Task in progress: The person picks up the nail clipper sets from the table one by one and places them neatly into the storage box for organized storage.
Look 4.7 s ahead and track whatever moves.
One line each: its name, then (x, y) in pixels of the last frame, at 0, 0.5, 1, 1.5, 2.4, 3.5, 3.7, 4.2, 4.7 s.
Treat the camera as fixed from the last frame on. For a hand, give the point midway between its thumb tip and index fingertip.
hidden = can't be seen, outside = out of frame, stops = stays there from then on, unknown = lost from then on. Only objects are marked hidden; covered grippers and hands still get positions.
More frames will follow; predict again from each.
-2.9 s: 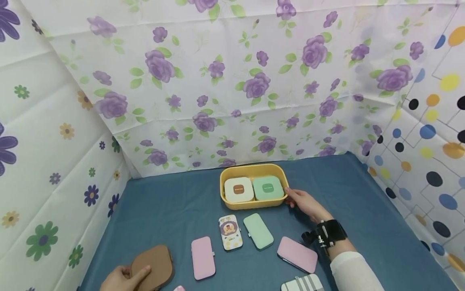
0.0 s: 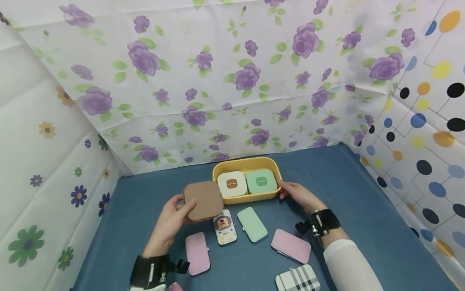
brown square case: (203, 201) (234, 186) (249, 177) (258, 175) (264, 177) stops
left hand: (192, 195) (221, 181) (239, 173) (248, 171) (251, 171) (249, 173) (249, 173) (246, 172) (232, 169)

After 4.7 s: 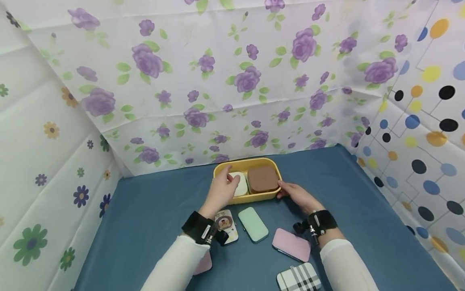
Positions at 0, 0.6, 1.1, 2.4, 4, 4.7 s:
pink cartoon-print nail clipper case: hidden (175, 290) (175, 290) outside (174, 269) (203, 234)
left hand: (233, 169) (206, 195) (192, 230) outside (175, 270) (206, 234)

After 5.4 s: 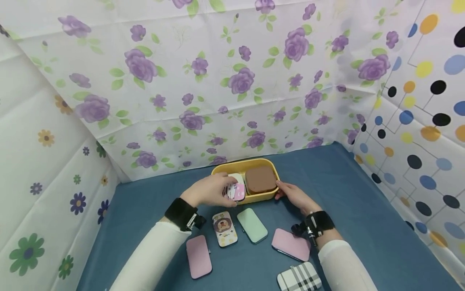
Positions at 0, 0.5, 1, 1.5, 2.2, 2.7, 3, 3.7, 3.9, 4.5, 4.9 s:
pink cartoon-print nail clipper case: (233, 192) (233, 178) (234, 176) (236, 175) (237, 175) (236, 175) (236, 175) (236, 175) (235, 174) (230, 176) (231, 175)
left hand: (235, 193) (236, 181) (234, 177) (233, 174) (233, 174) (231, 174) (232, 174) (231, 172) (230, 170) (221, 174) (222, 185)

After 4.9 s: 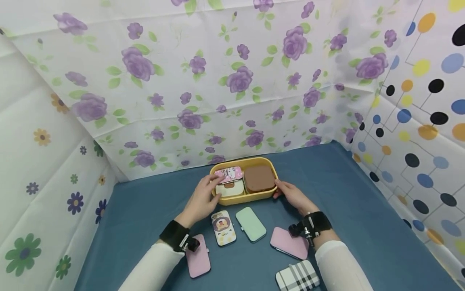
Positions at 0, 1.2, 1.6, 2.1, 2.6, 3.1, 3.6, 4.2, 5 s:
plain pink nail clipper case: (198, 256) (198, 256) (198, 256) (198, 256) (198, 256) (202, 258) (202, 263) (204, 263) (217, 252)
left hand: (220, 184) (202, 261) (198, 262) (199, 256) (200, 256) (201, 257) (202, 263) (206, 262) (218, 249)

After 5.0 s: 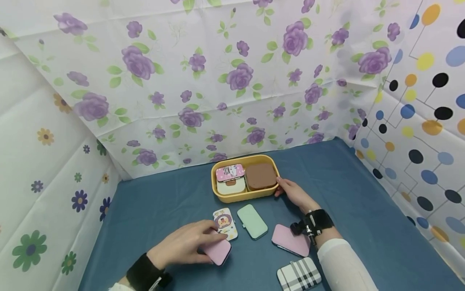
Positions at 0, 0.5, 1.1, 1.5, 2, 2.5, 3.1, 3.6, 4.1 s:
plain pink nail clipper case: (215, 248) (227, 219) (230, 192) (230, 186) (233, 179) (234, 180) (234, 182) (235, 183) (236, 186)
left hand: (219, 246) (230, 218) (234, 192) (233, 185) (234, 179) (234, 179) (234, 182) stops

